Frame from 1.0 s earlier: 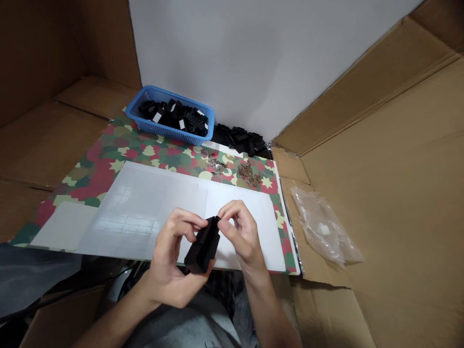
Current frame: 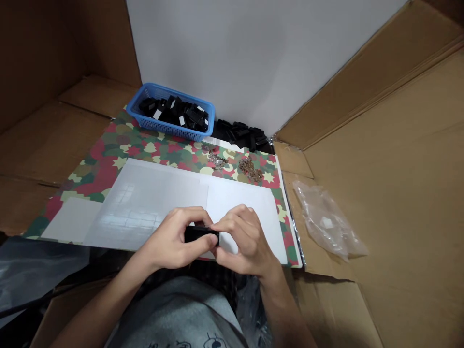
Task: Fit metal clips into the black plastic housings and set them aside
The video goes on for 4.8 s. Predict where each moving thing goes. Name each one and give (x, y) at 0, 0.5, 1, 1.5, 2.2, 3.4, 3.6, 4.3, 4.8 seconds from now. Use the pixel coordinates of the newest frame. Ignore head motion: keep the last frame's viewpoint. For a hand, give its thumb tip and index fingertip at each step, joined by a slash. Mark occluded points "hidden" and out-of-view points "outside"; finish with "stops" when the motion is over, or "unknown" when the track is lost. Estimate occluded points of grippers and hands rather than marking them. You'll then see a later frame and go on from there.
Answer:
black plastic housing: (202, 235) (203, 237) (204, 238) (205, 240) (202, 229) (182, 218) (179, 216) (190, 228) (192, 238)
small silver metal clip: hidden hidden hidden hidden hidden hidden (221, 165) (219, 204) (207, 214)
left hand: (214, 236)/(212, 242) (219, 238)/(213, 246) (217, 239)/(210, 246) (223, 244)/(212, 246) (213, 225)/(211, 231) (176, 210)/(179, 203) (172, 211)/(173, 206) (194, 235)/(181, 233) (195, 246)/(183, 244)
right hand: (218, 239)/(211, 232) (221, 244)/(215, 238) (217, 244)/(214, 240) (217, 245)/(214, 240) (219, 233)/(221, 232) (220, 166)/(217, 166) (223, 169)/(222, 171) (210, 207)/(221, 206) (199, 221)/(209, 216)

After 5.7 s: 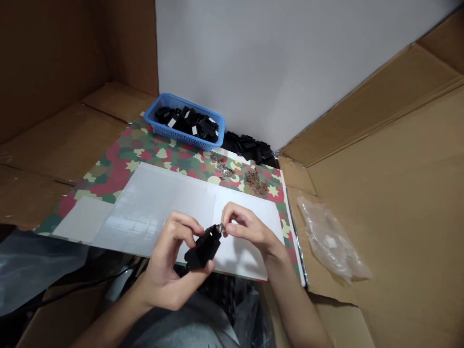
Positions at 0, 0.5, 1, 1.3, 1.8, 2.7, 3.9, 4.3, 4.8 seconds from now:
black plastic housing: (203, 247) (202, 250) (198, 245) (208, 237) (210, 242) (208, 242) (216, 241) (268, 211) (232, 196)
small silver metal clip: (220, 228) (217, 234) (219, 238) (229, 236) hidden hidden hidden hidden hidden
left hand: (205, 257)/(195, 250) (205, 260)/(193, 251) (200, 257)/(186, 245) (194, 260)/(194, 232) (223, 245)/(220, 249) (218, 242)/(215, 249) (219, 231)/(228, 239) (205, 199)/(211, 193) (207, 202)/(207, 194)
right hand: (222, 228)/(224, 230) (217, 236)/(221, 234) (221, 238)/(211, 237) (222, 244)/(222, 234) (222, 246)/(221, 243) (223, 249)/(222, 240) (220, 250)/(218, 237) (267, 210)/(262, 203) (233, 197)/(234, 196)

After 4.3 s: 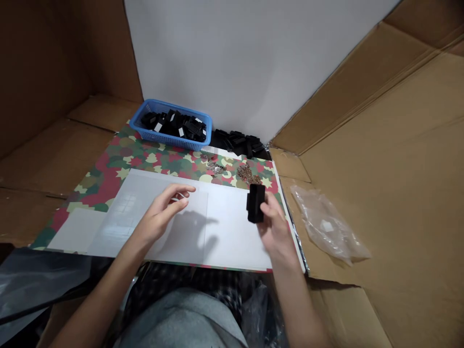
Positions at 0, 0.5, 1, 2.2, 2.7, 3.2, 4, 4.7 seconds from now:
black plastic housing: (255, 203) (223, 193) (226, 193) (218, 218) (224, 224) (222, 230) (227, 225) (189, 143)
small white sticker label: hidden hidden (197, 181) hidden (230, 226) (226, 231) (233, 221) (191, 137)
left hand: (191, 198)/(198, 192) (200, 202)/(200, 194) (199, 181)/(193, 184) (223, 219)/(215, 201) (217, 229)/(220, 223) (216, 235)/(218, 230) (217, 232)/(220, 231) (169, 216)/(160, 198)
right hand: (254, 202)/(250, 196) (223, 194)/(225, 193) (227, 192)/(226, 191) (240, 206)/(242, 212) (241, 224)/(241, 228) (236, 227)/(237, 232) (220, 222)/(231, 209) (194, 127)/(190, 138)

